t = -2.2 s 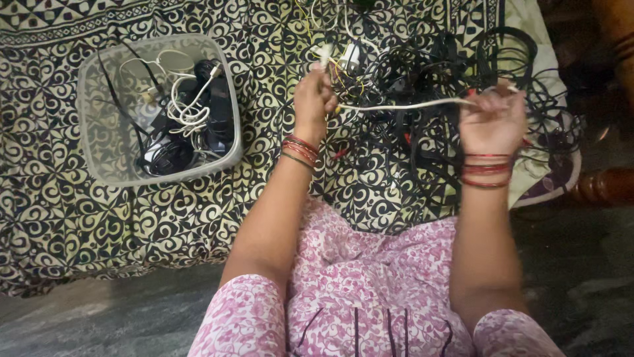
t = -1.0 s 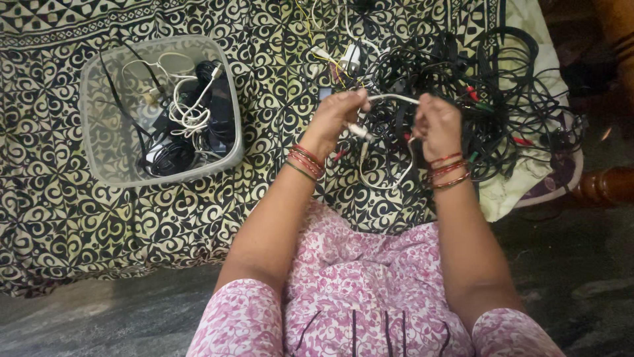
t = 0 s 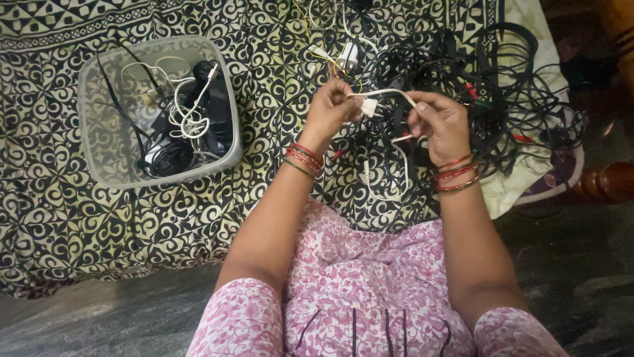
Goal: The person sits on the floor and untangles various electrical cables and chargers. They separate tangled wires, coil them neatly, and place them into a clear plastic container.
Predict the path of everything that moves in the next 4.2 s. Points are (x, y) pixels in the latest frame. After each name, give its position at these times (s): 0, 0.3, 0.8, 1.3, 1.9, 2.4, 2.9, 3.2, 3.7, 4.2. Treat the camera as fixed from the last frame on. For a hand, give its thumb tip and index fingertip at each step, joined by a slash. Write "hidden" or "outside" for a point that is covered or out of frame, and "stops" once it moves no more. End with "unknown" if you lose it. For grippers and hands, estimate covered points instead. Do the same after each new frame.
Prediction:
white power cord with plug: (396, 94) (390, 108) (397, 107) (397, 109) (384, 112) (365, 103) (379, 126) (375, 127) (373, 127) (359, 108)
left hand: (356, 101)/(349, 98) (366, 111)/(365, 103) (374, 117)/(373, 94) (390, 119)/(387, 108) (382, 116)/(373, 115) (357, 98)/(353, 92) (377, 125)/(373, 120) (375, 130)/(366, 121) (376, 130)/(368, 121) (351, 100)/(347, 94)
right hand: (419, 104)/(410, 97) (382, 122)/(384, 104) (394, 107)/(392, 114) (397, 108)/(396, 104) (403, 108)/(403, 110) (365, 127)/(357, 136) (390, 119)/(394, 120) (400, 109)/(397, 122) (400, 108)/(391, 120) (376, 123)/(363, 130)

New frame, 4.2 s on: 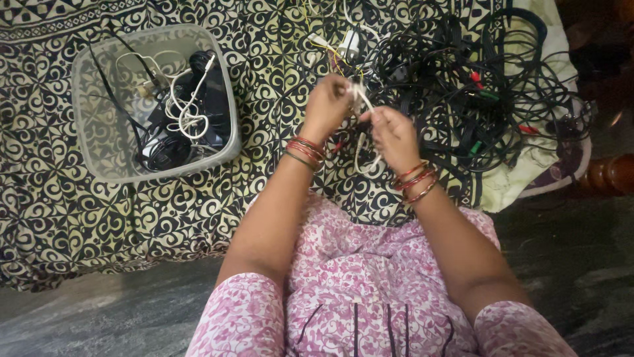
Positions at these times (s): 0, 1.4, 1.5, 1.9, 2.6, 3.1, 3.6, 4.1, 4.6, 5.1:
white power cord with plug: (360, 99) (368, 128) (366, 126) (360, 99) (371, 107) (378, 145) (379, 122) (372, 105) (372, 118) (400, 93)
left hand: (351, 91)/(347, 85) (361, 128)/(358, 124) (359, 127)/(357, 121) (353, 94)/(349, 88) (365, 105)/(369, 90) (373, 149)/(376, 139) (377, 124)/(372, 115) (366, 105)/(363, 99) (362, 110)/(363, 108) (375, 102)/(381, 88)
right hand: (376, 114)/(364, 122) (386, 120)/(393, 121) (383, 120)/(387, 121) (373, 118)/(372, 119) (369, 131)/(374, 123) (392, 137)/(394, 132) (393, 113)/(394, 106) (370, 124)/(376, 98) (363, 146)/(367, 99) (390, 107)/(404, 76)

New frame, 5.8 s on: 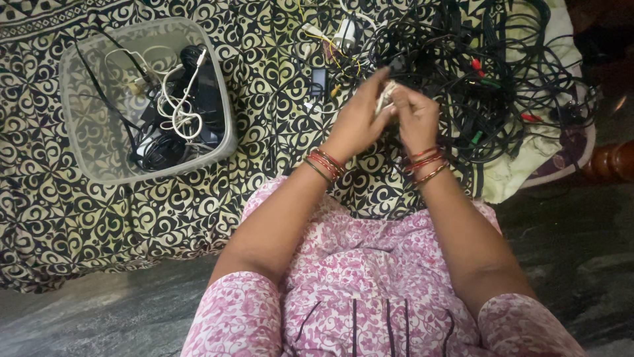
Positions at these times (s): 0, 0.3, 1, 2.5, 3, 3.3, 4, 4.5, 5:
white power cord with plug: (386, 96) (388, 98) (193, 85) (192, 91) stops
black charger with thin cord: (318, 82) (318, 82) (318, 82) (312, 75) (363, 102) (325, 75) (317, 74) (387, 108) (371, 90)
left hand: (390, 108)/(382, 69) (385, 109)/(389, 83) (213, 63)/(173, 70) (325, 83)/(307, 54) (379, 97)/(373, 107) (331, 65)/(337, 71) (303, 67)/(327, 59) (384, 117)/(379, 104) (369, 97)/(362, 87)
right hand: (395, 90)/(389, 84) (393, 96)/(392, 93) (416, 80)/(410, 85) (392, 101)/(393, 95) (377, 106)/(374, 81) (370, 113)/(370, 98) (366, 132)/(359, 138) (423, 89)/(414, 100) (386, 112)/(377, 115)

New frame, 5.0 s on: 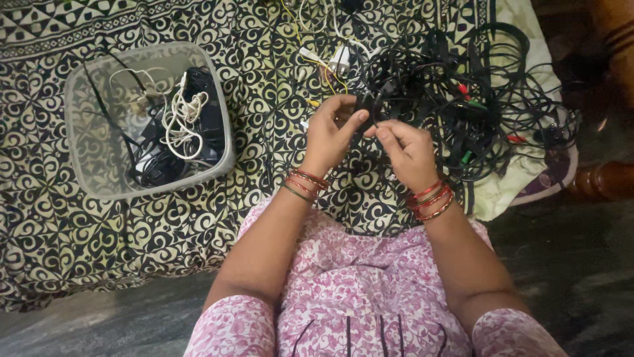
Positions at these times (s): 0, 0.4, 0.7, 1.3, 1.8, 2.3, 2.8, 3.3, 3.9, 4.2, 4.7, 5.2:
black charger with thin cord: (367, 110) (371, 111) (390, 138) (377, 130) (361, 104) (360, 106) (383, 141) (377, 144) (362, 110) (377, 131) (375, 145) (361, 111)
left hand: (364, 115)/(357, 105) (361, 112)/(364, 100) (382, 148)/(381, 130) (376, 138)/(370, 122) (347, 104)/(350, 100) (356, 111)/(349, 102) (371, 145)/(376, 131) (370, 156)/(368, 139) (353, 108)/(354, 100) (363, 127)/(373, 119) (365, 158)/(367, 145) (355, 115)/(350, 110)
right hand: (380, 130)/(371, 133) (378, 139)/(370, 147) (407, 117)/(410, 121) (391, 128)/(396, 128) (371, 137)/(366, 145) (388, 170)/(382, 176) (394, 140)/(392, 135) (392, 136)/(396, 137) (375, 137)/(367, 147) (379, 147)/(375, 145) (389, 137)/(404, 135) (367, 154)/(367, 156)

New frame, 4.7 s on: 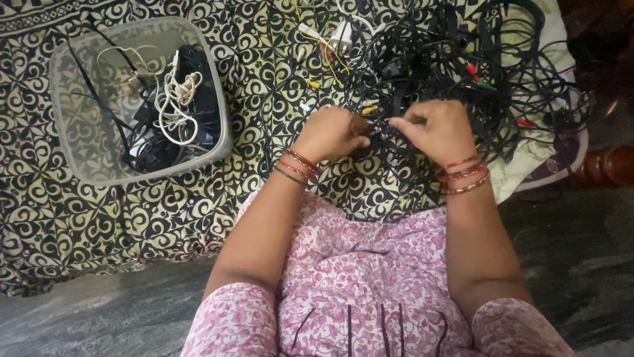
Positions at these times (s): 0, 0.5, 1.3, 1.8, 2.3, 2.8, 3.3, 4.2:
black charger with thin cord: (376, 131) (362, 94) (386, 132) (350, 90) (375, 111) (378, 120) (359, 86) (371, 105)
left hand: (366, 144)/(368, 130) (356, 99)/(351, 93) (372, 148)/(370, 130) (345, 89)/(337, 80) (361, 113)/(370, 102) (372, 128)/(371, 111) (352, 86)/(351, 86) (355, 98)/(371, 96)
right hand: (391, 122)/(407, 120) (369, 140)/(368, 142) (396, 107)/(403, 117) (366, 153)/(373, 149) (389, 118)/(388, 120) (389, 110)/(392, 107) (370, 113)/(372, 104) (374, 137)/(394, 69)

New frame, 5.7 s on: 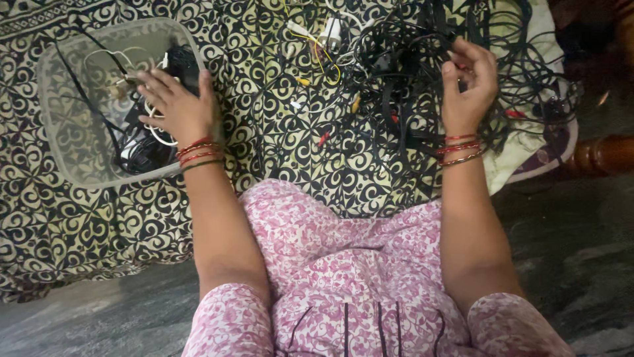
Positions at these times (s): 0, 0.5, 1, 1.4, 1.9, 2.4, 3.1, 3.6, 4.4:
white USB charger adapter: (331, 32) (331, 32) (331, 32) (332, 44) (385, 85) (307, 37) (127, 126) stops
white USB cable: (348, 15) (348, 15) (348, 15) (348, 15) (348, 15) (348, 15) (362, 52) (364, 40) (376, 70)
left hand: (201, 70)/(148, 68) (356, 101)/(336, 63) (365, 108)/(350, 78) (344, 84)/(340, 84) (389, 100)/(380, 69) (301, 46)/(287, 33) (310, 84)/(306, 57) (331, 67)/(331, 63) (308, 117)/(309, 116)
right hand: (449, 64)/(459, 44) (500, 58)/(506, 49) (352, 58)/(347, 47) (339, 57)/(339, 50) (399, 99)/(399, 83) (368, 119)/(360, 106) (365, 120)/(360, 112) (370, 114)/(368, 92) (328, 186)/(322, 171)

